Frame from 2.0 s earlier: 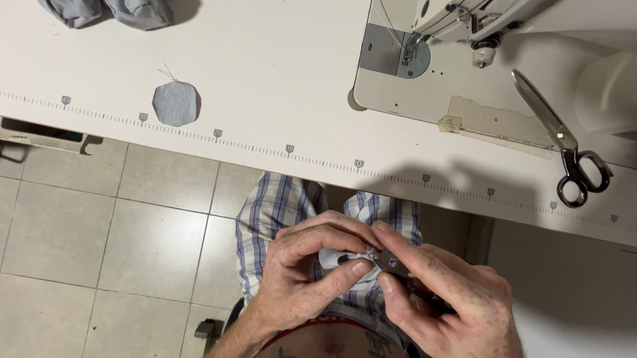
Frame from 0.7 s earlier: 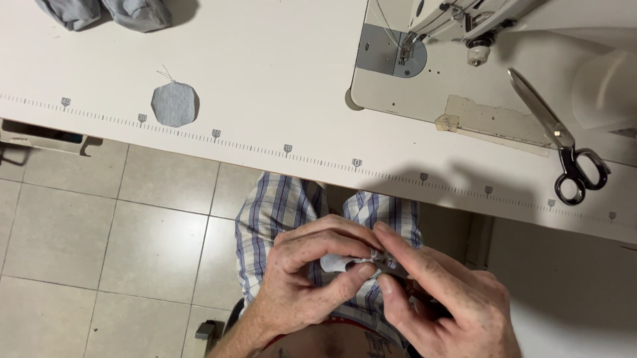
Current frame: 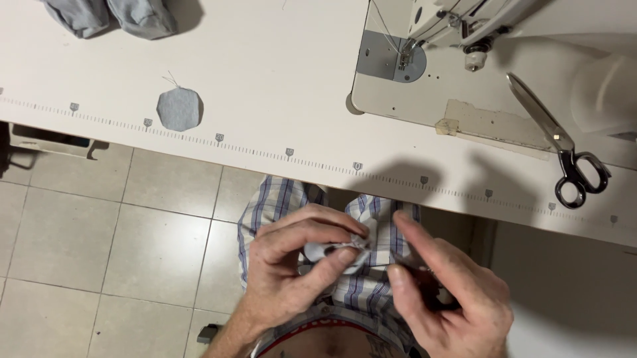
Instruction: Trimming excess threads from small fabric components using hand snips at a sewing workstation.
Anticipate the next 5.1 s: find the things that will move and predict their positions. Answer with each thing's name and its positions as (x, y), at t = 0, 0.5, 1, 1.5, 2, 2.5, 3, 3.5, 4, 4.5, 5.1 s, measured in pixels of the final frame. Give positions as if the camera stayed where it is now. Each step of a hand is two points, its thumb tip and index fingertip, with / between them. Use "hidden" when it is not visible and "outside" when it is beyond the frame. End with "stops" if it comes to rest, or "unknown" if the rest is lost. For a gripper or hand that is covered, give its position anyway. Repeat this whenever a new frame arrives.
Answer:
light gray sewn fabric piece: (336, 253) (338, 256) (339, 257) (338, 258) (337, 260) (338, 260) (339, 257) (340, 255) (346, 259) (361, 255) (353, 251)
dark metal thread snips: (423, 273) (402, 274) (402, 275) (402, 273) (404, 278) (405, 276) (410, 271) (415, 267) (414, 274) (422, 239) (419, 232)
left hand: (354, 251)/(358, 244) (363, 256)/(365, 251) (362, 257)/(366, 246) (365, 255)/(368, 251) (366, 257)/(370, 250) (368, 258)/(372, 256) (373, 256)/(376, 255) (372, 255)/(380, 251) (377, 260)/(384, 253) (370, 269)/(380, 255) (366, 263)/(366, 239)
right hand: (394, 263)/(406, 224) (371, 262)/(378, 222) (370, 261)/(376, 223) (365, 253)/(386, 234) (370, 257)/(379, 243) (369, 261)/(381, 244) (371, 266)/(379, 240) (375, 265)/(376, 241) (378, 268)/(381, 241) (389, 247)/(386, 226) (386, 242)/(389, 231)

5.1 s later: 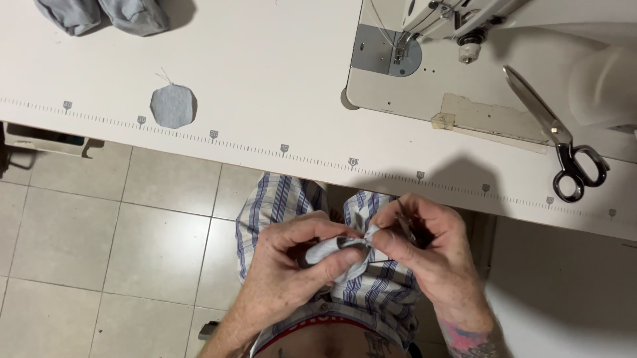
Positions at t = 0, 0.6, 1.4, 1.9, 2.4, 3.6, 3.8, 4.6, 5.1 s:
light gray sewn fabric piece: (344, 248) (350, 246) (348, 236) (351, 232) (352, 254) (348, 255) (349, 255) (344, 250) (336, 251)
dark metal thread snips: (411, 229) (424, 226) (420, 203) (430, 213) (409, 210) (398, 276) (400, 276) (423, 230) (401, 234)
left hand: (357, 260)/(356, 236) (350, 252)/(359, 240) (361, 253)/(364, 244) (359, 253)/(359, 231) (361, 262)/(360, 253) (359, 258)/(356, 252) (361, 257)/(358, 251) (337, 250)/(339, 234) (328, 247)/(337, 235)
right hand: (378, 238)/(380, 227) (395, 231)/(398, 220) (387, 215)/(397, 193) (380, 231)/(413, 225) (374, 228)/(387, 213) (374, 268)/(383, 231) (376, 267)/(386, 233) (383, 232)/(379, 225) (351, 238)/(348, 226)

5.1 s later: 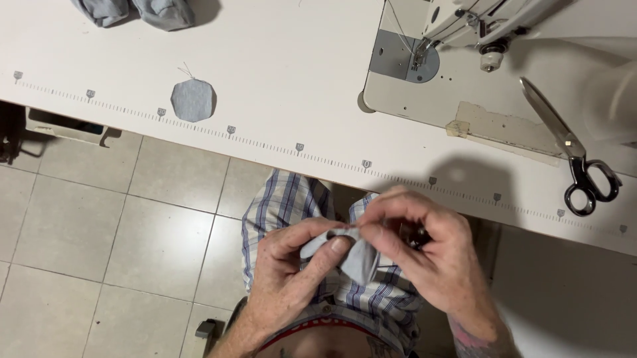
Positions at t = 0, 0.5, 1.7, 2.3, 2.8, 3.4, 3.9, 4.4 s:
light gray sewn fabric piece: (350, 249) (330, 241) (317, 234) (299, 228) (314, 225) (323, 233) (306, 226) (309, 227)
dark metal thread snips: (416, 236) (401, 233) (400, 207) (358, 148) (384, 205) (407, 216) (391, 241) (398, 216)
left hand: (343, 244)/(351, 234) (328, 239)/(337, 227) (311, 227)/(322, 229) (277, 216)/(302, 216) (323, 234)/(304, 216) (316, 232)/(307, 218) (326, 225)/(311, 219) (322, 221)/(313, 199)
right hand: (366, 236)/(363, 225) (343, 233)/(343, 221) (358, 190)/(349, 188) (318, 156)/(302, 158) (341, 216)/(339, 213) (356, 222)/(347, 211) (340, 231)/(341, 212) (361, 200)/(359, 195)

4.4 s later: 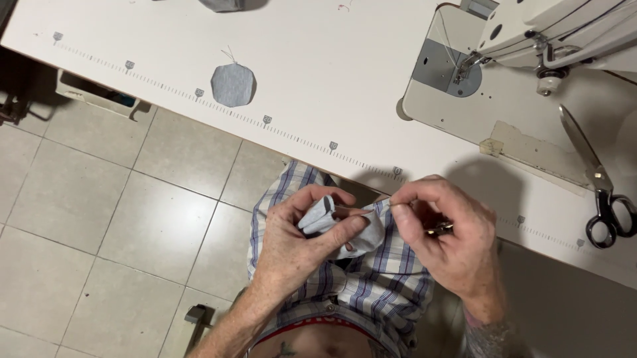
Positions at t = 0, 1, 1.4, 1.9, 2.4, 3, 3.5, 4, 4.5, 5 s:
light gray sewn fabric piece: (346, 229) (344, 216) (356, 223) (347, 227) (348, 228) (358, 235) (351, 227) (354, 244) (344, 239) (344, 234)
dark metal thread snips: (438, 229) (433, 216) (445, 233) (427, 240) (421, 245) (428, 232) (421, 244) (425, 233) (443, 252) (407, 236)
left hand: (360, 224)/(352, 201) (357, 226)/(357, 206) (357, 231)/(360, 220) (361, 235)/(366, 222) (361, 231)/(366, 217) (360, 233)/(364, 220) (359, 231)/(364, 215) (354, 239)/(364, 235) (351, 251)/(353, 229) (349, 248)/(352, 226)
right hand: (402, 208)/(398, 202) (375, 207)/(370, 197) (388, 217)/(390, 205) (384, 224)/(384, 215) (381, 219)/(384, 211) (393, 217)/(385, 215) (379, 223)/(379, 217) (402, 237)/(379, 243) (384, 249)/(385, 222) (374, 241)/(353, 235)

